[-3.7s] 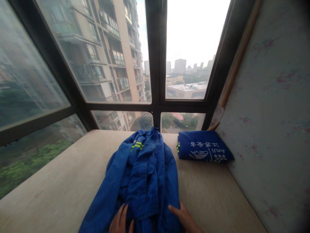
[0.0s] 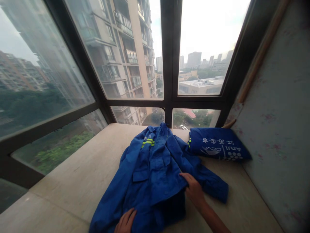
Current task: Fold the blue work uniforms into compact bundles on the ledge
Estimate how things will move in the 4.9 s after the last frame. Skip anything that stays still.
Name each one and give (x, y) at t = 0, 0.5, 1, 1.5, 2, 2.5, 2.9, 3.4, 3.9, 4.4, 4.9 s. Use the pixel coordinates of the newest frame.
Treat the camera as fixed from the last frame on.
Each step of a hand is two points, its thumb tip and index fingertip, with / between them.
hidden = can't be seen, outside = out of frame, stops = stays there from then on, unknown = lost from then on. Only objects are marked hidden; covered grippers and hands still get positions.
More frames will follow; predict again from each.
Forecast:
blue work jacket with neon stripes: (156, 172) (158, 175) (158, 172) (162, 175) stops
right hand: (190, 189)/(180, 175) (212, 202)/(200, 187) (192, 198)/(192, 189) (186, 215)/(178, 214) (183, 205)/(177, 196) (177, 191)/(173, 185) (174, 190)/(172, 187) (175, 191)/(169, 187) (173, 192)/(170, 190) (172, 192)/(169, 189) (173, 191)/(167, 186)

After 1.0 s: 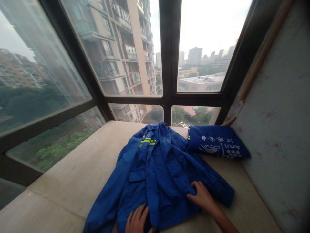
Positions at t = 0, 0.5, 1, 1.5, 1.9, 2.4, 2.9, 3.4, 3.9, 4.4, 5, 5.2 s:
blue work jacket with neon stripes: (156, 170) (160, 173) stops
right hand: (190, 196)/(190, 187) (184, 212)/(176, 212) (181, 203)/(174, 194) (175, 189)/(171, 183) (171, 188)/(170, 185) (172, 189)/(167, 185) (171, 190)/(168, 188) (170, 190)/(167, 186) (171, 189)/(165, 184) (170, 189)/(165, 186) (168, 186)/(167, 187) (168, 185)/(167, 186)

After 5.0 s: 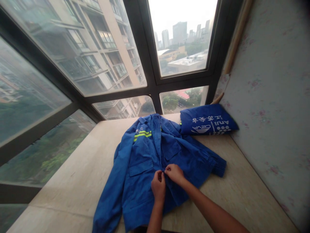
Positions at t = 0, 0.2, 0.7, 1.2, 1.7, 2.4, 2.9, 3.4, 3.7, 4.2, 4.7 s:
left hand: (163, 173)/(163, 172) (163, 174)/(164, 171) (164, 178)/(165, 175) (160, 160)/(161, 158) (158, 160)/(158, 159) (158, 163)/(159, 162) (159, 160)/(159, 161) (157, 160)/(157, 160) (157, 160)/(157, 159) (157, 159)/(155, 157) (159, 160)/(157, 157)
right hand: (166, 171)/(165, 172) (166, 171)/(165, 172) (175, 177)/(170, 175) (164, 160)/(164, 158) (161, 160)/(159, 160) (161, 163)/(159, 162) (161, 162)/(159, 161) (161, 162)/(159, 161) (161, 162)/(159, 161) (160, 161)/(158, 161) (161, 158)/(160, 160)

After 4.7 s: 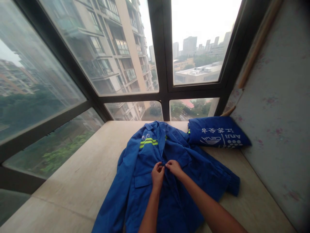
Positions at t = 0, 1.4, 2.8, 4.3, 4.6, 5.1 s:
left hand: (165, 167)/(163, 163) (155, 151)/(155, 151) (158, 153)/(159, 154) (155, 145)/(157, 142) (158, 141)/(157, 141) (156, 139)/(155, 140)
right hand: (166, 165)/(166, 167) (159, 151)/(157, 150) (162, 156)/(158, 154) (162, 144)/(161, 142) (165, 140)/(165, 143) (162, 140)/(160, 138)

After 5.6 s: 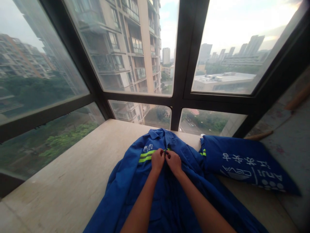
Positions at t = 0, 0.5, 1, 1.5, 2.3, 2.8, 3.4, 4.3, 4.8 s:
blue work jacket with neon stripes: (164, 199) (162, 200) (162, 199) (162, 198) (162, 198) (162, 199) (162, 198) (172, 213) (165, 217)
left hand: (162, 153)/(164, 153) (162, 154)/(166, 154) (164, 155)/(164, 154) (164, 154)/(165, 154) (163, 154)/(163, 152) (163, 154)/(163, 152) (161, 155)/(160, 157) (171, 227)/(170, 207) outside/(165, 215)
right hand: (167, 155)/(165, 152) (165, 157)/(164, 154) (167, 158)/(164, 153) (168, 156)/(165, 153) (166, 153)/(165, 154) (164, 153)/(164, 153) (168, 164)/(164, 162) outside/(200, 225) outside

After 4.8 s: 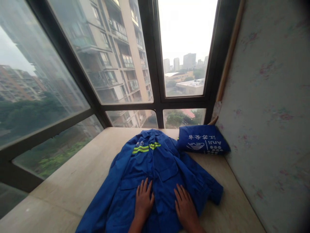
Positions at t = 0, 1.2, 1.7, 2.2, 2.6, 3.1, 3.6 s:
blue work jacket with neon stripes: (152, 181) (147, 187) (148, 186) (148, 182) stops
left hand: (150, 193)/(152, 181) (143, 170)/(143, 162) (152, 154)/(151, 148) (149, 163)/(149, 156) (154, 193)/(155, 181) (128, 193)/(130, 184) outside/(99, 231)
right hand: (177, 202)/(174, 189) (183, 217)/(174, 204) unknown

